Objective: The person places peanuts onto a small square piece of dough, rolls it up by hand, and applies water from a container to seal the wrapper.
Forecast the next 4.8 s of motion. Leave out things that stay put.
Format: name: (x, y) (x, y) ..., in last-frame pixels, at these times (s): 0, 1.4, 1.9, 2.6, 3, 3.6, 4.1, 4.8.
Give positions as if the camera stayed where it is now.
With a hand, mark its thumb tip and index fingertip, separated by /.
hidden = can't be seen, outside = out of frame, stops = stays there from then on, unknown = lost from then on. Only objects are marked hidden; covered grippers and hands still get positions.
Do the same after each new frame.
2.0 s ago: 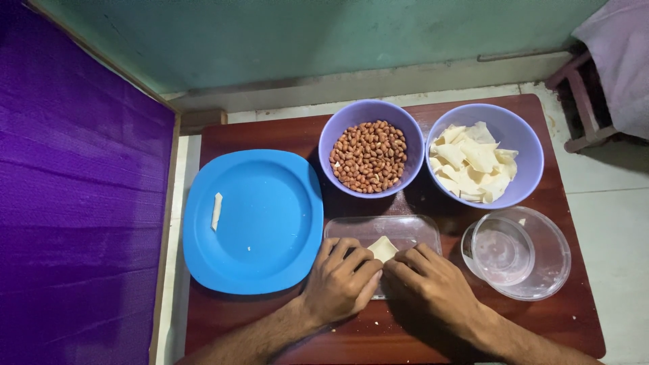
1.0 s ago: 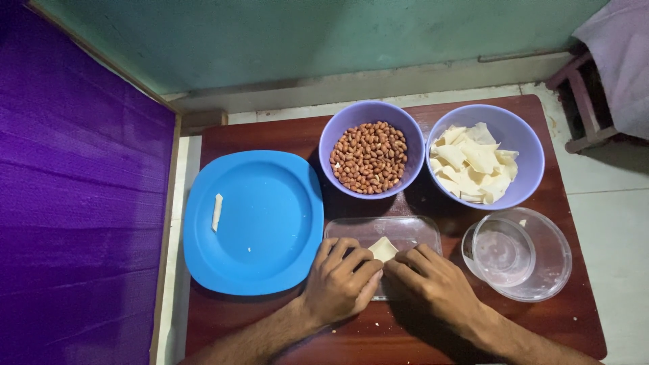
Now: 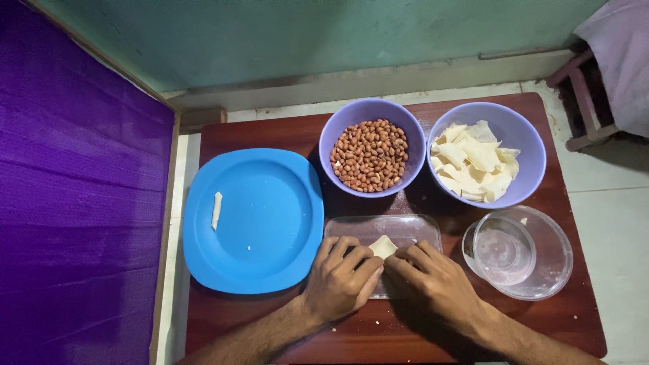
left hand: (379, 261)/(375, 265) (380, 259)/(377, 259) (379, 259)/(378, 257) (379, 257)/(378, 254) (376, 257)/(375, 258) (367, 255)/(377, 251) (370, 257)/(381, 253) (374, 253)/(382, 254)

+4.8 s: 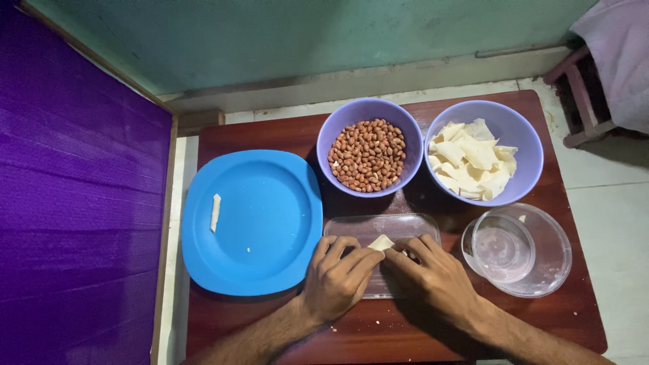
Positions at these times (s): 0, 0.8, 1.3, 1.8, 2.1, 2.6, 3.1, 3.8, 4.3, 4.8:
left hand: (373, 253)/(381, 253) (377, 252)/(376, 250) (378, 252)/(374, 251) (378, 250)/(374, 250) (377, 248)/(372, 250) (378, 247)/(377, 245) (378, 245)/(376, 241) (376, 240)/(373, 242) (369, 240)/(376, 238) (369, 243)/(378, 239)
right hand: (396, 272)/(386, 251) (397, 278)/(388, 248) (394, 265)/(388, 250) (389, 261)/(388, 245) (389, 260)/(387, 247) (399, 262)/(388, 242) (390, 258)/(386, 243) (389, 256)/(388, 243) (397, 259)/(390, 238) (398, 264)/(389, 240)

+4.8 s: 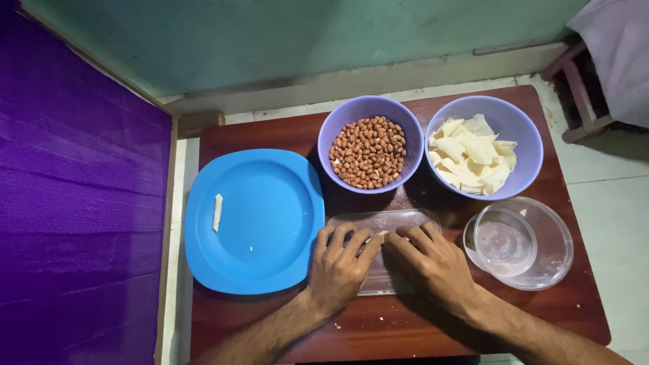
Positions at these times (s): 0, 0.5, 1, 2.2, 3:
small pale dough wrapper: (382, 235) (383, 239) (371, 246) (350, 233) (348, 235)
left hand: (372, 239)/(380, 234) (390, 262)/(386, 257) (372, 255)/(376, 243) (348, 232)/(353, 211) (344, 234)/(333, 205)
right hand: (401, 260)/(391, 236) (394, 245)/(397, 238) (387, 256)/(388, 241) (510, 254)/(510, 243) (443, 276)/(426, 252)

